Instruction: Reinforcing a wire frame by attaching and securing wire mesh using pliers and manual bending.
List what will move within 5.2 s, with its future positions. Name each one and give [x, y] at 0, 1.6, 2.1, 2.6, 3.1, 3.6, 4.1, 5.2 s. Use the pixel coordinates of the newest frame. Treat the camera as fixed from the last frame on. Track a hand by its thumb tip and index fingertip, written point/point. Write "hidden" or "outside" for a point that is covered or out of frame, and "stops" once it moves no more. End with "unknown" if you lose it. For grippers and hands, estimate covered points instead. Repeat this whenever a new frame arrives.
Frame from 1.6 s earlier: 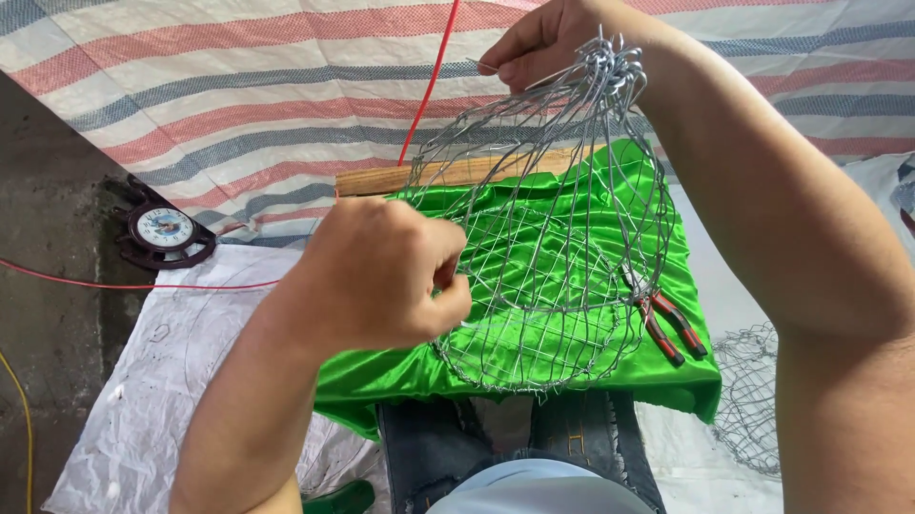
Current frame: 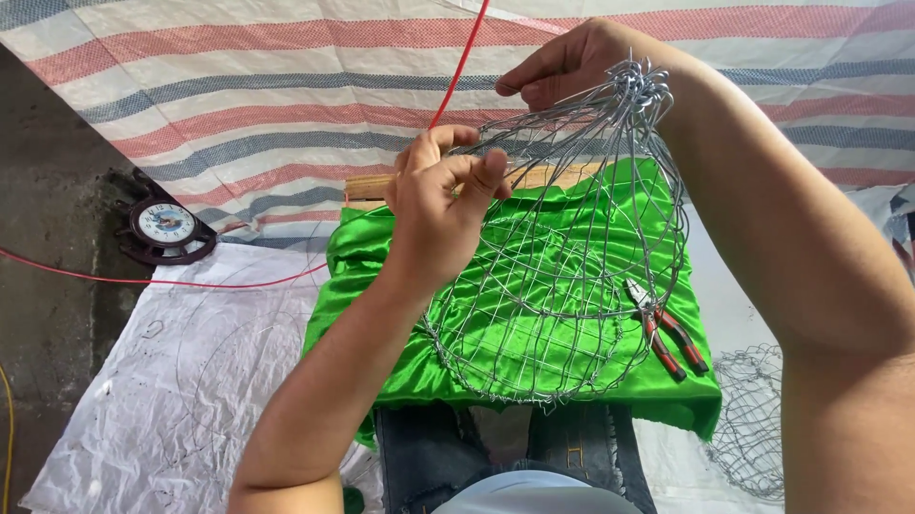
wire mesh basket frame: [550, 243] [579, 234] [546, 237] [551, 245] [567, 241] [562, 248] [552, 256] [541, 263]
left hand: [501, 161]/[499, 203] [500, 236]/[496, 230] [463, 233]/[449, 184] [462, 128]/[457, 148] [475, 268]/[499, 111] [487, 222]/[486, 135] [481, 218]/[487, 159] [485, 167]/[470, 146]

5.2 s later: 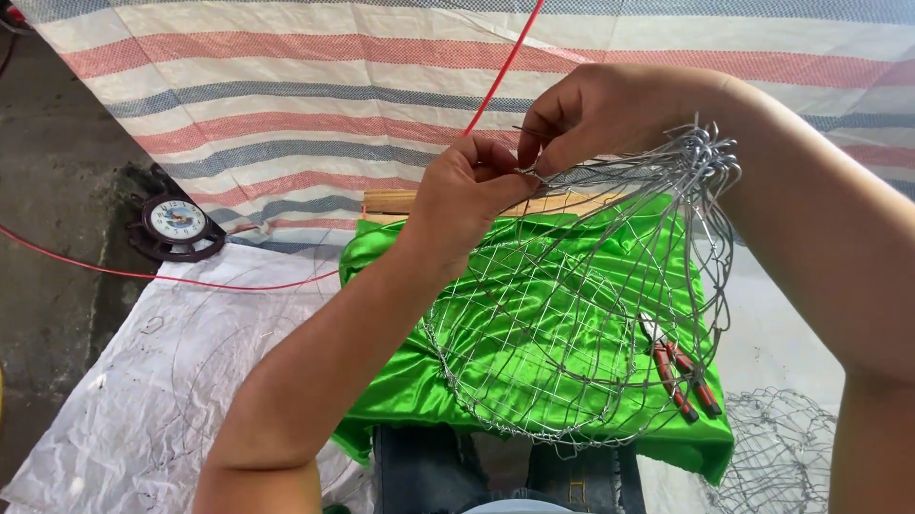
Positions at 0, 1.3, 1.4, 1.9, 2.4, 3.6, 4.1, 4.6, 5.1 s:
wire mesh basket frame: [575, 286] [574, 279] [572, 277] [568, 279] [584, 249] [518, 232] [562, 277] stops
left hand: [528, 186]/[513, 165] [525, 156]/[529, 125] [528, 143]/[532, 136] [517, 141]/[527, 126] [522, 93]/[521, 66] unknown
right hand: [545, 172]/[532, 168] [560, 157]/[521, 111] [552, 157]/[519, 112] [709, 218]/[707, 190] [718, 253]/[745, 197] [602, 145]/[600, 147] [632, 219]/[621, 209] [644, 209]/[631, 206] [637, 197]/[625, 203]

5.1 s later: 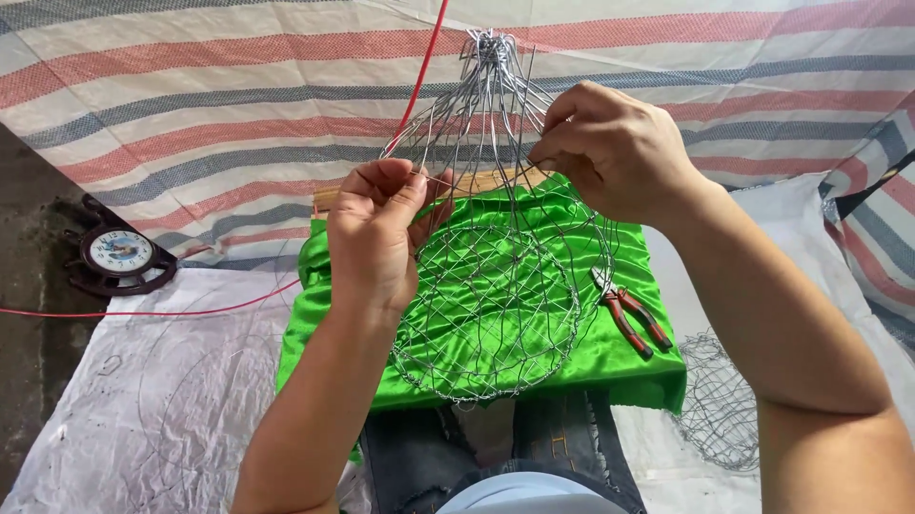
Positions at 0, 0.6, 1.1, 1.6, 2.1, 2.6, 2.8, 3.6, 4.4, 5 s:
wire mesh basket frame: [493, 236] [488, 239] [486, 240] [483, 243] [495, 243] [489, 235] [484, 233] [480, 225] [470, 237] [473, 239]
left hand: [417, 181]/[404, 170] [426, 188]/[409, 176] [433, 173]/[405, 168] [428, 178]/[412, 159] [437, 189]/[438, 177] [417, 159]/[425, 156] [410, 120]/[425, 99] [377, 189]/[428, 119] [407, 180]/[414, 165] [422, 181]/[440, 179]
right hand: [551, 154]/[540, 161] [506, 197]/[500, 197] [491, 175]/[499, 185] [575, 120]/[583, 97] [573, 175]/[572, 89] [570, 187]/[552, 87] [573, 189]/[544, 94] [558, 168]/[540, 100] [561, 157]/[548, 96] [573, 223]/[587, 174]

